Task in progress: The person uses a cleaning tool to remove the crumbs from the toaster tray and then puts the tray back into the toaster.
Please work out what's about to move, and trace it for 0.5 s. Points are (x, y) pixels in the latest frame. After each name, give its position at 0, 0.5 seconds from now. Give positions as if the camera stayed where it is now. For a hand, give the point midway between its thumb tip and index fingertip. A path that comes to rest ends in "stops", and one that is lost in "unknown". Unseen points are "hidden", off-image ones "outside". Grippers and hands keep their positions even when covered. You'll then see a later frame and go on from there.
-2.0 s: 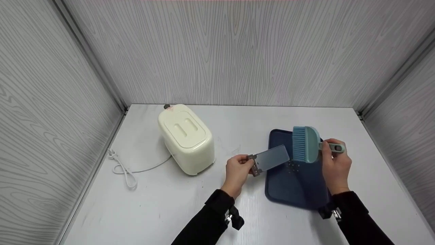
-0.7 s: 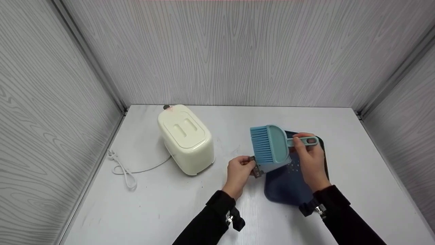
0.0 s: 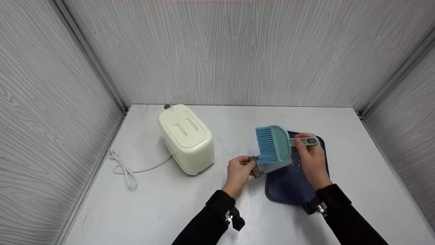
teal hand brush: (281, 144) (291, 142)
right hand: (293, 135) (302, 134)

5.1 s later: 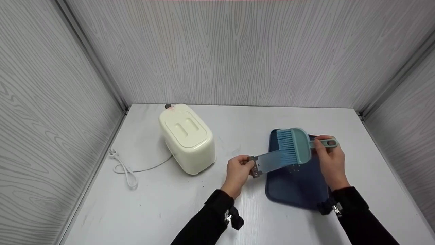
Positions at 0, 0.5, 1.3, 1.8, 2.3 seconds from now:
metal toaster crumb tray: (270, 162) (270, 162) (270, 161) (270, 163) (256, 168)
teal hand brush: (301, 146) (307, 145) (312, 140) (295, 142) (283, 150)
right hand: (313, 136) (317, 137) (324, 135) (311, 134) (298, 139)

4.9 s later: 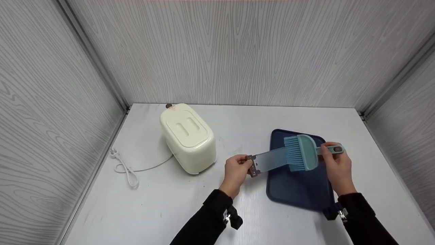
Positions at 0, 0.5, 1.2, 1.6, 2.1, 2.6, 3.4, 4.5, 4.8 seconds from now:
teal hand brush: (308, 152) (310, 152) (307, 139) (303, 137) (301, 147) (302, 151) (304, 155) (312, 153) (314, 150)
right hand: (319, 143) (321, 143) (319, 135) (313, 134) (310, 141) (311, 145) (313, 148) (323, 146) (325, 143)

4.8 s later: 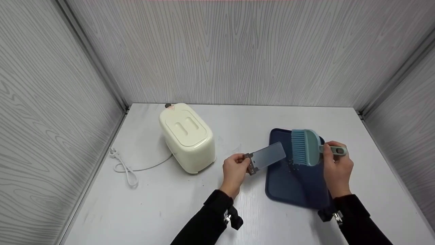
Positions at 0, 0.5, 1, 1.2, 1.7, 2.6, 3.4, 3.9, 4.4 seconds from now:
metal toaster crumb tray: (266, 157) (263, 157) (261, 154) (261, 153) (260, 152) (261, 152) (260, 151) (261, 149) (259, 147)
teal hand brush: (312, 148) (319, 143) (331, 143) (339, 145) (350, 155) (346, 165) stops
right hand: (324, 142) (332, 138) (345, 144) (351, 148) (359, 157) (352, 175) (346, 164) (297, 151) (250, 166)

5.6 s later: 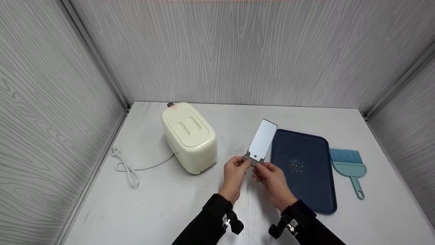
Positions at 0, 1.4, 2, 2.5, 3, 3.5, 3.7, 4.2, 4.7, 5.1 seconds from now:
metal toaster crumb tray: (262, 142) (253, 149) (239, 174) (233, 180) (226, 182) (223, 183) (223, 182) (219, 179) (217, 178) (215, 177)
left hand: (247, 157) (240, 154) (205, 133) stops
right hand: (254, 161) (265, 159) (252, 181) (246, 186) (239, 189) (236, 189) (235, 187) (229, 182) (225, 179) (221, 177)

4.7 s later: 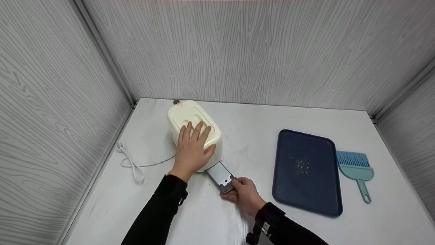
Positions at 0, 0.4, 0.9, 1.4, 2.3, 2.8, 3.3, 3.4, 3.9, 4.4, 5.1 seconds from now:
metal toaster crumb tray: (221, 176) (219, 175) (218, 174) (216, 171) (214, 170) stops
right hand: (229, 178) (225, 176) (222, 174) (220, 167) (216, 165) (215, 163) (214, 162) (214, 162) (219, 157) (216, 155) (215, 155)

